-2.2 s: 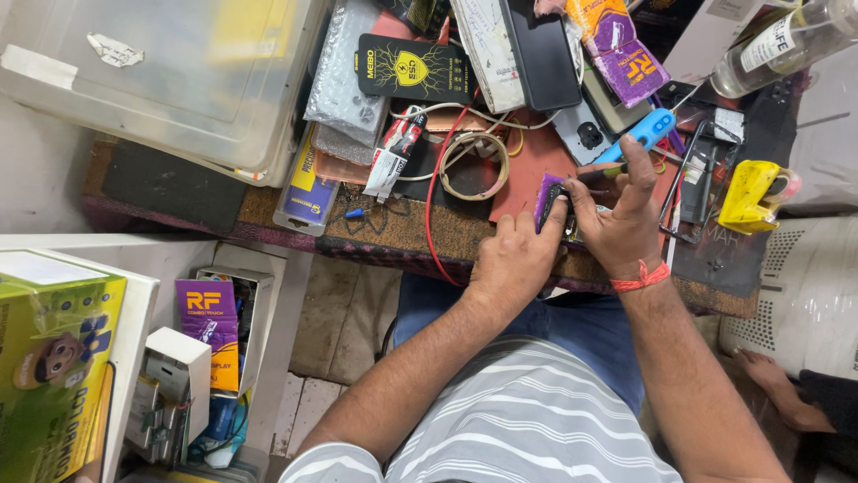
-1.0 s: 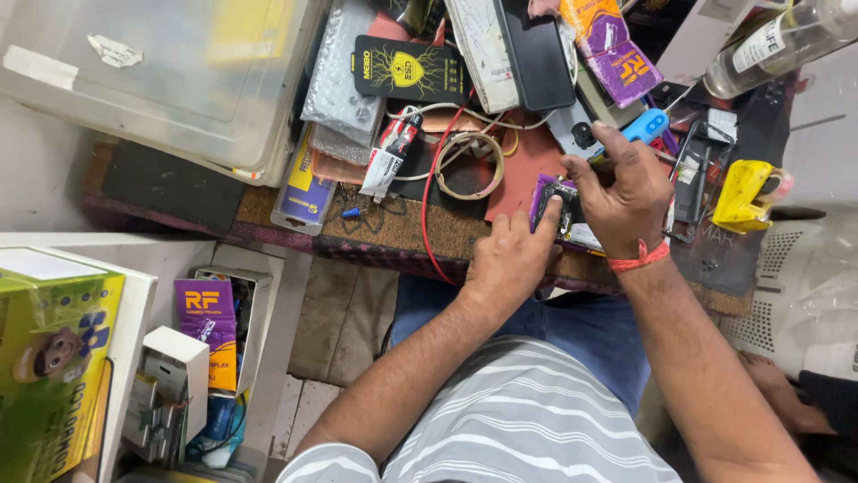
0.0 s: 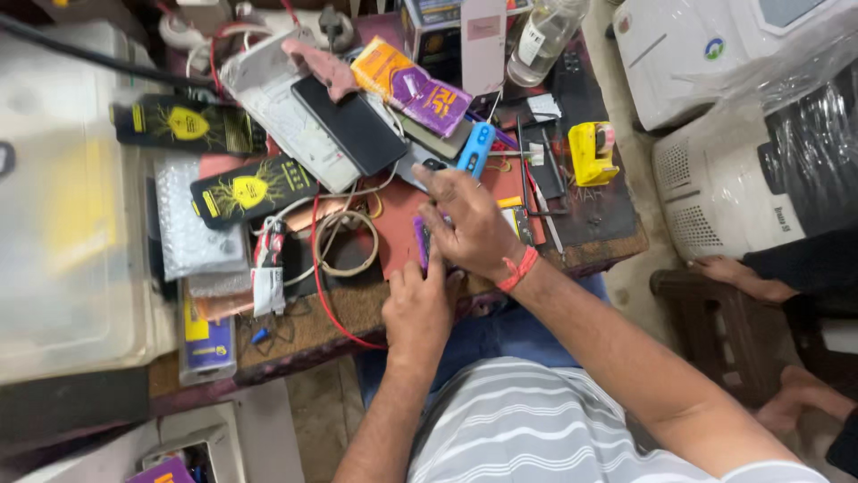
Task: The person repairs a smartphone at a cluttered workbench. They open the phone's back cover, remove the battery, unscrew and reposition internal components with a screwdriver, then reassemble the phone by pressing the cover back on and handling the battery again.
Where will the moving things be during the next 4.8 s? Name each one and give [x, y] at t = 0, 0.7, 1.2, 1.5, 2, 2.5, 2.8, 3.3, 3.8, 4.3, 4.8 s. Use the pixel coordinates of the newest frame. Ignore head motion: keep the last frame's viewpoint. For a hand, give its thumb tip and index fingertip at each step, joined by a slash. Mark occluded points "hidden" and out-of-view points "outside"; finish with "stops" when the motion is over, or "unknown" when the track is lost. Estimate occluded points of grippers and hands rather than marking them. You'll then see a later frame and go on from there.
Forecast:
opened smartphone with RF screen film: [483, 233] [477, 235] [471, 237] [448, 241] [446, 242] [441, 240] [452, 239] [467, 240] [482, 237] stops
black and green screwdriver: hidden hidden hidden [377, 277] [386, 271] [361, 291] [422, 251] [521, 204] [637, 221] [704, 222] [702, 224]
left hand: [454, 279]/[434, 238] [448, 277]/[428, 244] [452, 272]/[432, 235] [449, 269]/[433, 229] [457, 270]/[435, 229] [454, 268]/[434, 228] [452, 270]/[431, 227] [447, 260]/[417, 237] [402, 209]/[403, 215] [384, 207]/[370, 210] [533, 209]/[523, 210]
right hand: [424, 215]/[420, 176] [417, 220]/[414, 184] [431, 213]/[423, 178] [424, 219]/[430, 172] [439, 199]/[443, 159] [425, 204]/[426, 171] [450, 185]/[457, 166] [536, 156]/[545, 152] [610, 208]/[623, 206] [588, 205]/[608, 193] [594, 201]/[602, 188]

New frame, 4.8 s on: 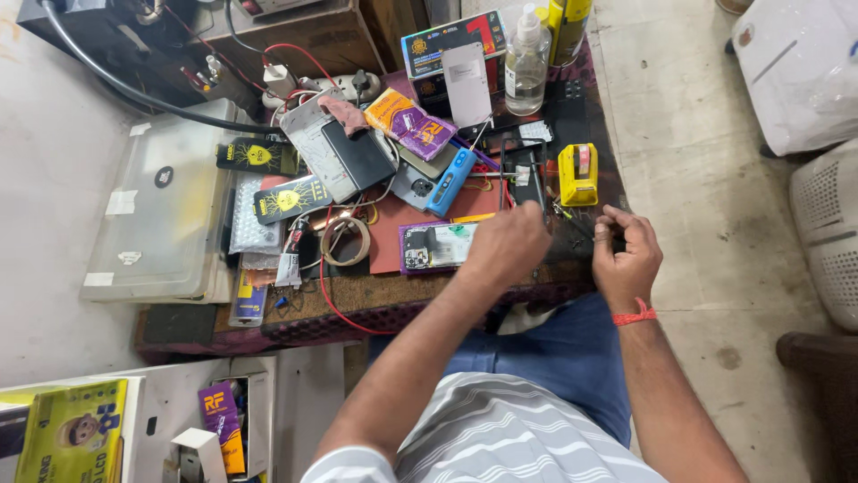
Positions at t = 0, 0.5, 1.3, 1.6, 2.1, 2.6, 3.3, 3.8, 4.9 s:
opened smartphone with RF screen film: [442, 246] [442, 246] [434, 247] [432, 250] [436, 233] [463, 204] [465, 233] [444, 260] [468, 293]
dark blue phone back frame: [526, 190] [526, 190] [495, 220] [454, 237] [456, 226] [470, 227] [490, 228] [471, 253] [496, 280]
black and green screwdriver: [587, 231] [563, 215] [401, 250] stops
left hand: [535, 229]/[526, 230] [533, 239]/[528, 229] [434, 280]/[417, 209] [439, 271]/[388, 192] [439, 257]/[408, 183] [473, 220]/[453, 177] [453, 227]/[467, 195] [446, 229]/[484, 220] [463, 250]/[457, 220]
right hand: [602, 224]/[608, 211] [566, 202]/[579, 189] [481, 251]/[479, 194] [487, 257]/[454, 231] [484, 263]/[461, 222] [512, 194]/[482, 185] [471, 247]/[478, 208] [451, 270]/[446, 212] [505, 294]/[494, 254]

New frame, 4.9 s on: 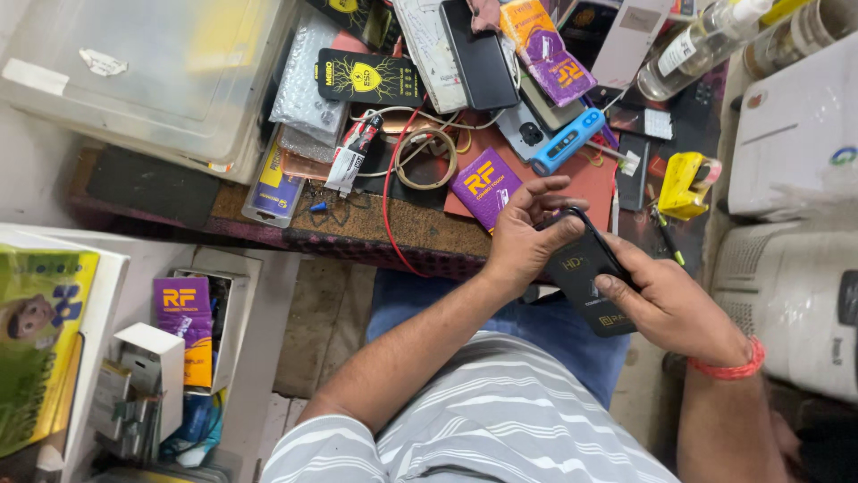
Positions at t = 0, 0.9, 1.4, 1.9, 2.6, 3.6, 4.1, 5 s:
opened smartphone with RF screen film: [590, 275] [499, 378] [504, 379] [496, 383] [528, 387] [485, 334] [489, 343] [481, 376]
dark blue phone back frame: [599, 266] [500, 369] [503, 365] [496, 374] [529, 381] [488, 323] [490, 335] [482, 367]
left hand: [580, 223]/[568, 185] [483, 382]/[484, 354] [474, 370]/[483, 352] [485, 384]/[489, 363] [514, 396]/[505, 378] [472, 332]/[481, 301] [480, 342]/[484, 325] [458, 369]/[464, 352]
right hand: [599, 282]/[593, 235] [510, 396]/[499, 360] [523, 386]/[517, 362] [516, 394]/[500, 373] [543, 398]/[536, 371] [515, 343]/[514, 324] [510, 357]/[512, 334] [499, 389]/[490, 362]

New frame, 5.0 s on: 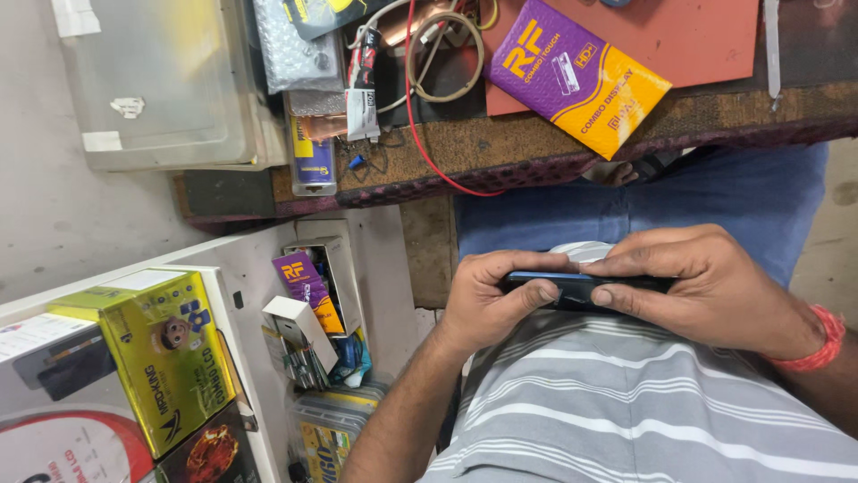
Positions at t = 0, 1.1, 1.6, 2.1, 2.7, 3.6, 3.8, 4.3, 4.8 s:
opened smartphone with RF screen film: [579, 290] [630, 302] [639, 306] [591, 237] [600, 234] [606, 239] [610, 245] [616, 242] [615, 255]
dark blue phone back frame: [579, 279] [631, 292] [639, 299] [589, 220] hidden hidden hidden hidden hidden
left hand: [549, 288]/[556, 265] [607, 316]/[598, 289] [636, 324]/[620, 292] [569, 237]/[572, 219] [570, 193]/[589, 177] [566, 185]/[550, 163] [577, 186]/[559, 165] [586, 173]/[591, 166] [592, 197]/[597, 195]
right hand: [605, 301]/[588, 272] [675, 308]/[667, 282] [658, 312]/[654, 292] [653, 263]/[646, 217] [631, 200]/[628, 176] [606, 215]/[606, 192] [608, 217]/[612, 207] [612, 219]/[613, 199] [612, 230]/[619, 218]

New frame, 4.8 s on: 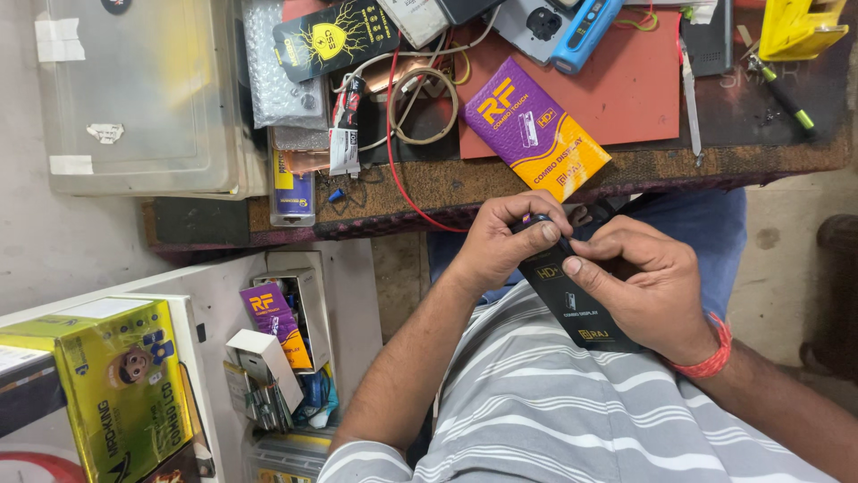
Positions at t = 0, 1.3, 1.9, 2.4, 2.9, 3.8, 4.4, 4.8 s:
opened smartphone with RF screen film: [574, 288] [598, 289] [603, 308] [603, 311] [585, 294] [561, 283] [532, 272] [538, 272]
dark blue phone back frame: hidden [605, 292] [612, 313] [607, 320] [592, 308] [567, 286] [543, 270] [541, 270]
left hand: [553, 236]/[557, 235] [620, 241]/[629, 198] [634, 255]/[629, 219] [634, 271]/[634, 228] [624, 293]/[621, 229] [577, 273]/[627, 239] [516, 236]/[592, 255] [525, 236]/[594, 243]
right hand: [570, 265]/[576, 255] [633, 260]/[658, 240] [613, 357]/[616, 341] [661, 296]/[651, 281] [638, 273]/[650, 252] [596, 268]/[637, 228] [576, 261]/[623, 236] [587, 251]/[625, 234]

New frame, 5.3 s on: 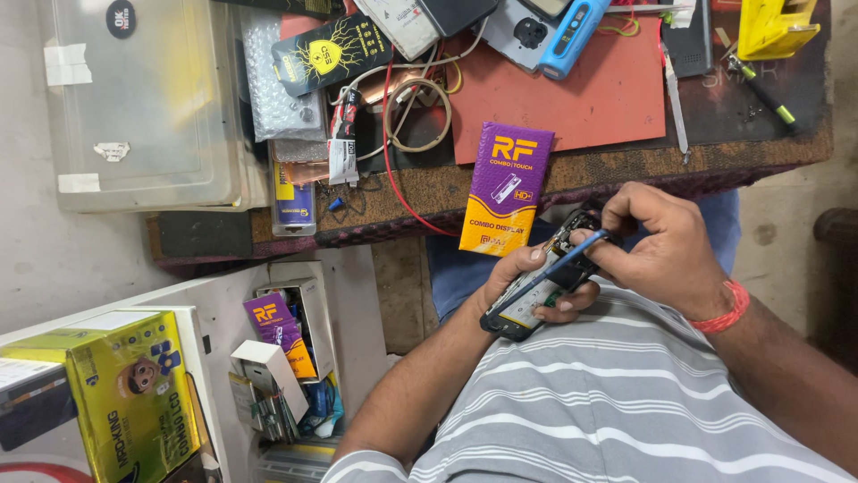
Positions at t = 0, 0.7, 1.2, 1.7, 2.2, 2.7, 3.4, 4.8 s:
opened smartphone with RF screen film: [540, 276] [537, 273] [545, 252] [572, 271] [612, 301] [599, 306] [582, 259] [551, 266]
dark blue phone back frame: [547, 275] [537, 268] [546, 249] [574, 269] [615, 297] [603, 298] [584, 256] [551, 263]
left hand: [536, 249]/[588, 255] [527, 242]/[569, 247] [513, 214]/[576, 178] [587, 273]/[614, 240] [625, 324]/[607, 283] [594, 294]/[602, 275] [535, 216]/[618, 244] [498, 217]/[526, 199]
right hand: [582, 237]/[612, 229] [577, 231]/[595, 217] [607, 173]/[598, 156] [648, 237]/[638, 218] [656, 309]/[654, 286] [623, 332]/[627, 299] [619, 233]/[635, 193] [559, 263]/[575, 224]

